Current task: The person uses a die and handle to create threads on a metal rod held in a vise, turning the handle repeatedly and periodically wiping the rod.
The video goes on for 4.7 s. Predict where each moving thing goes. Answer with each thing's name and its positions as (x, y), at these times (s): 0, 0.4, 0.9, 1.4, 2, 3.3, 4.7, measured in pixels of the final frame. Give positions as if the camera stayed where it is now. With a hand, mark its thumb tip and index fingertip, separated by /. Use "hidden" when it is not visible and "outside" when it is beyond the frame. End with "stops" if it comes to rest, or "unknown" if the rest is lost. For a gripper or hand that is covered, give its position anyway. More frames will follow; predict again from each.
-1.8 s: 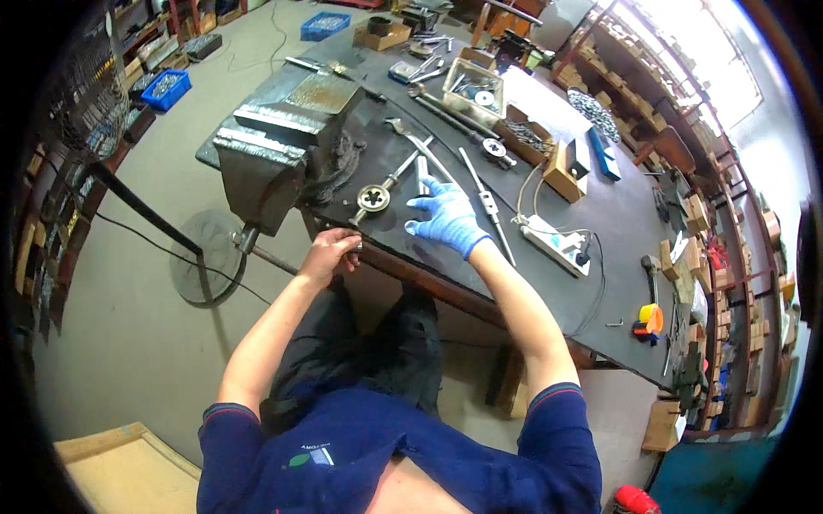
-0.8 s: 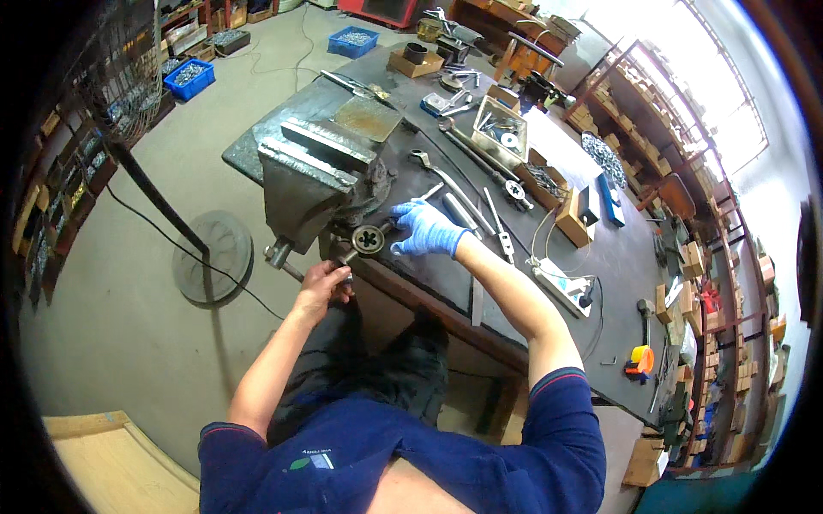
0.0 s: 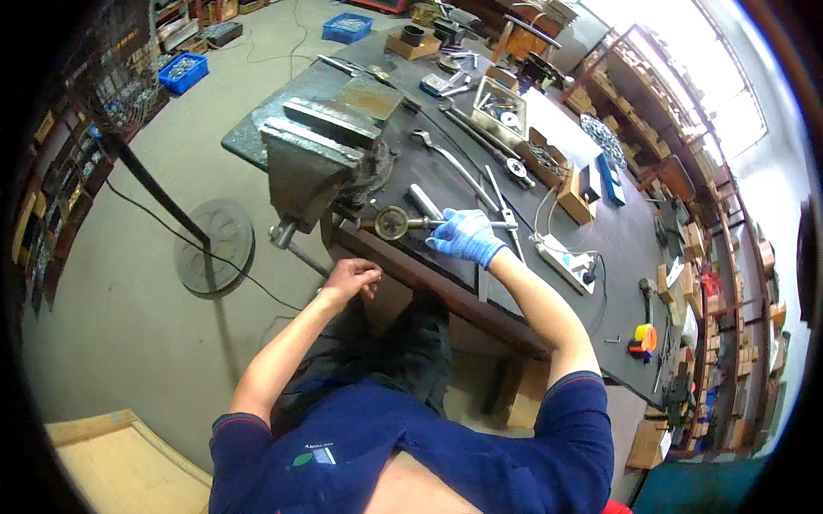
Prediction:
round die holder with long steel handle: (404, 224) (454, 172) (438, 217) (439, 258) (434, 268) (428, 247) (429, 247)
thick stepped steel cylinder: (426, 203) (426, 203) (426, 203) (426, 203) (426, 203) (455, 165) (491, 244)
small short metal rod workpiece: hidden hidden hidden (396, 253) (412, 250) (429, 297) (423, 297)
left hand: (378, 272)/(380, 273) (393, 246)/(394, 247) (393, 241)/(396, 241) (398, 242)/(395, 245) (415, 241)/(412, 244) (425, 293)/(428, 294) (420, 292)/(421, 291)
right hand: (431, 244)/(442, 238) (439, 214)/(453, 195) (427, 258)/(427, 254) (431, 301)/(417, 297) (429, 309)/(410, 304) (448, 192)/(462, 186) (467, 254)/(481, 231)

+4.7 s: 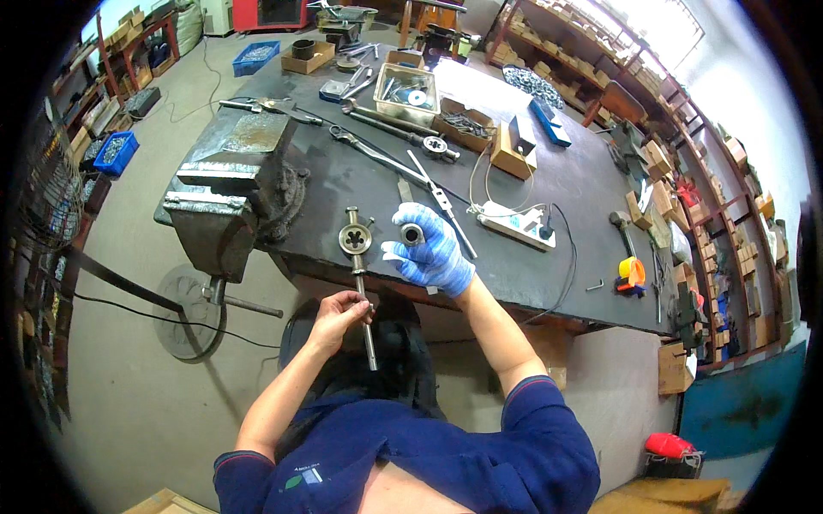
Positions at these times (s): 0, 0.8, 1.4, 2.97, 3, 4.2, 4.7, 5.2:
thick stepped steel cylinder: (411, 236) (418, 239) (420, 275) (420, 307) stops
right hand: (391, 255)/(394, 228) (396, 265)/(398, 255) (395, 306)/(397, 296) (396, 342)/(396, 329) (397, 341)/(396, 329) (404, 333)/(398, 327) (405, 335)/(398, 330) (427, 313)/(404, 306)

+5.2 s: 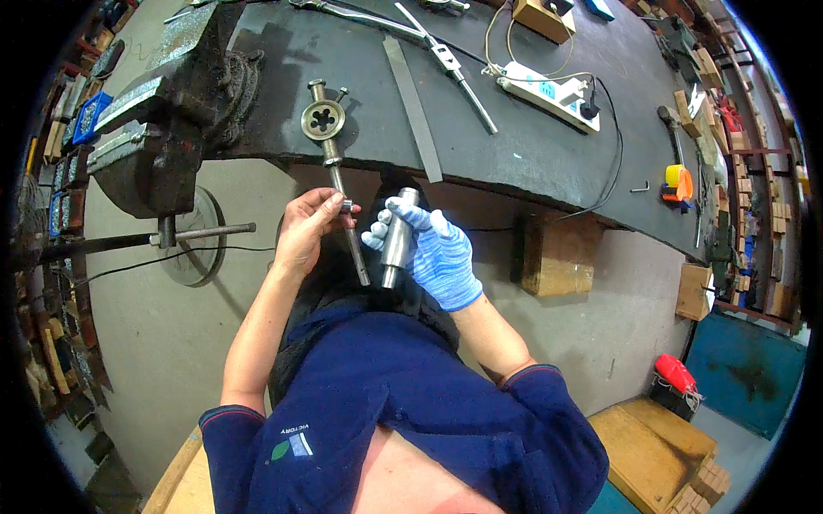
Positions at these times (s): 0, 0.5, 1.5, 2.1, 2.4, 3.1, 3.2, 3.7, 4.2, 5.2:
round die holder with long steel handle: (331, 149) (331, 150) (331, 146) (331, 146) (333, 145) (332, 147) (331, 146) (331, 153) (338, 161) (339, 165)
thick stepped steel cylinder: (399, 236) (393, 234) (371, 54) (333, 28) stops
small short metal rod workpiece: (346, 206) (351, 204) (360, 201) (356, 203) (353, 203) (349, 208) (343, 209) (304, 162) (327, 135) (328, 134)
left hand: (337, 196)/(345, 199) (342, 193)/(350, 196) (356, 196)/(359, 200) (353, 197)/(356, 201) (348, 198)/(353, 202) (343, 202)/(347, 203) (338, 205)/(342, 203) (299, 159)/(300, 156) (321, 144)/(320, 128) (326, 136)/(317, 129)
right hand: (427, 211)/(395, 203) (434, 193)/(392, 187) (362, 89)/(371, 79) (329, 60)/(343, 40) (354, 71)/(376, 57) (396, 189)/(391, 181) (392, 235)/(384, 233) (351, 228)/(335, 226) (353, 238)/(335, 237) (345, 238)/(333, 244)

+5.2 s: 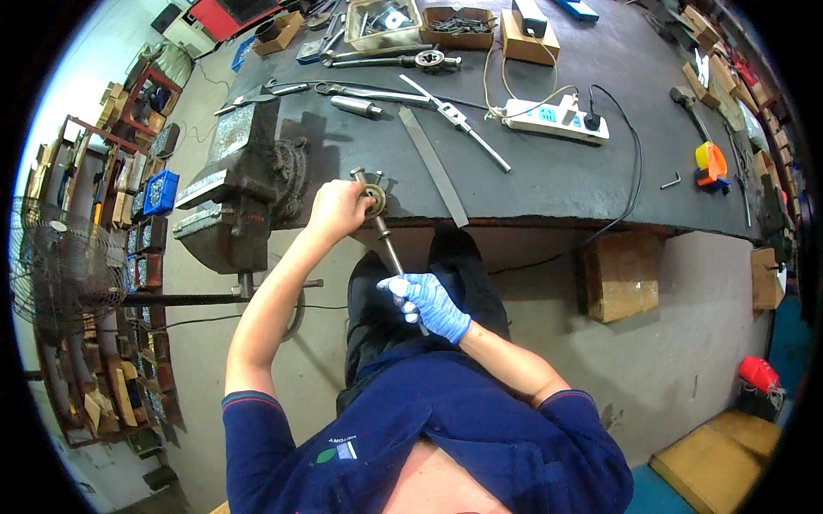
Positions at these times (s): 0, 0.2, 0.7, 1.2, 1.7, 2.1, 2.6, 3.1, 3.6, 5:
round die holder with long steel handle: (381, 224) (381, 223) (380, 225) (379, 223) (378, 223) (380, 223) (379, 224) (380, 222) (384, 234) (238, 149)
steel vise handle bar: (276, 287) (276, 287) (276, 287) (276, 287) (276, 287) (276, 287) (276, 287) (276, 287) (276, 287) (322, 260)
left hand: (369, 201)/(361, 197) (368, 205)/(365, 195) (355, 207)/(369, 202) (348, 213)/(366, 210) (373, 202)/(359, 198) (367, 207)/(373, 195) (350, 210)/(371, 204) (380, 201)/(369, 198) (366, 224)/(372, 219) (328, 273)/(326, 269)
right hand: (393, 283)/(386, 289) (395, 283)/(386, 289) (395, 282)/(386, 290) (394, 282)/(390, 292) (396, 282)/(385, 288) (396, 282)/(386, 288) (407, 272)/(390, 283) (413, 264)/(394, 281) (442, 256)/(414, 278) (267, 186)/(281, 169)

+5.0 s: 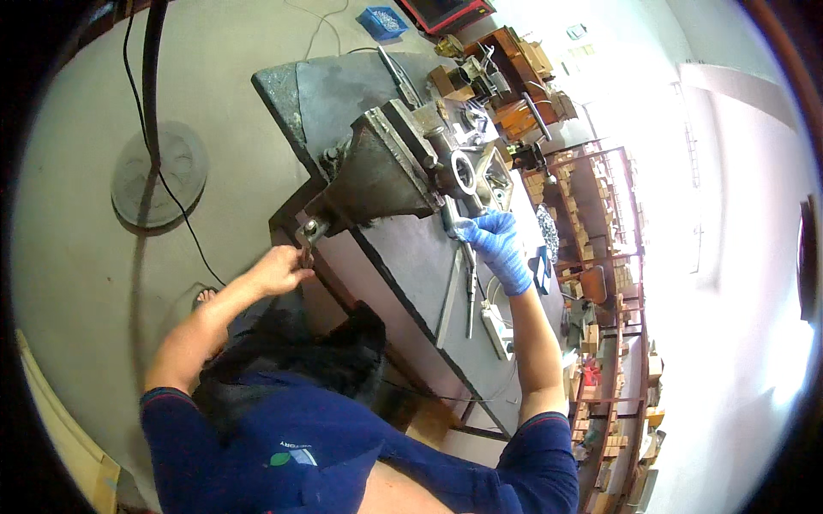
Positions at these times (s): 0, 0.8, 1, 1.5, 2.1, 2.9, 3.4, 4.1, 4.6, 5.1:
steel vise handle bar: (306, 253) (287, 192) (300, 219) (323, 263) (279, 195) (363, 264) (368, 269) (351, 265) (343, 267) (325, 260)
left hand: (311, 273)/(308, 266) (261, 148)/(271, 139) (367, 239)/(381, 235) (315, 292)/(323, 280) (236, 165)/(250, 153) (409, 322)/(407, 315) (406, 322)/(402, 317) (344, 310)/(349, 303) (388, 285)/(384, 299) (361, 275)/(359, 280)
right hand: (453, 230)/(458, 229) (450, 221)/(455, 224) (454, 221)/(456, 222) (454, 233)/(462, 236) (453, 222)/(460, 228) (461, 227)/(468, 238) (465, 226)/(474, 242) (466, 225)/(474, 238) (466, 230)/(468, 234) (451, 245)/(453, 238)

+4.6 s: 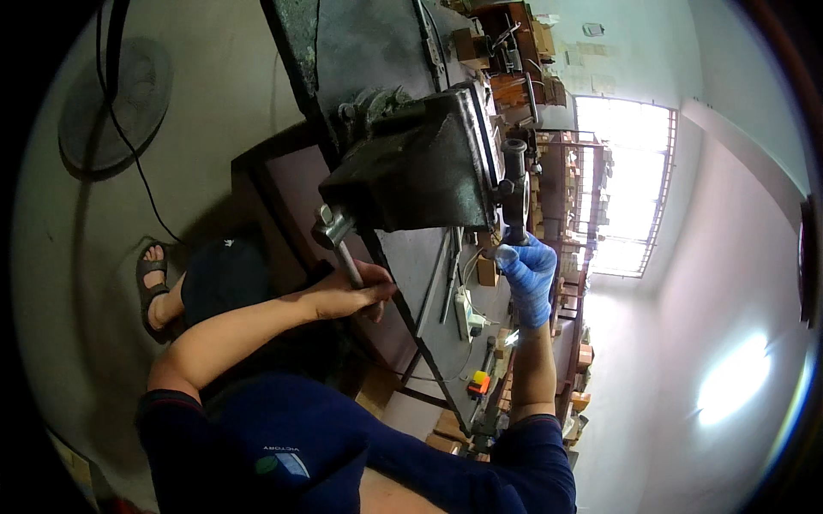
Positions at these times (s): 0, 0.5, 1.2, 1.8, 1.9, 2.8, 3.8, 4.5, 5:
round die holder with long steel handle: (516, 209) (520, 214) (535, 240) (498, 176) (500, 165) (469, 140) (512, 179) stops
steel vise handle bar: (347, 261) (320, 244) (278, 216) (289, 231) (292, 232) (274, 224) (277, 217) (255, 230) (266, 220)
left hand: (398, 289)/(390, 302) (361, 266)/(357, 271) (303, 222)/(302, 222) (314, 233)/(313, 237) (315, 234)/(315, 237) (306, 242)/(310, 241) (330, 165)/(315, 127) (338, 123)/(350, 123) (378, 103)/(373, 94)
right hand: (501, 252)/(496, 251) (480, 262)/(478, 250) (498, 313)/(476, 295) (454, 84)/(416, 84) (482, 30)/(464, 53) (531, 77)/(512, 68) (286, 271)/(284, 250) (256, 238)/(263, 244) (272, 246)/(280, 225)

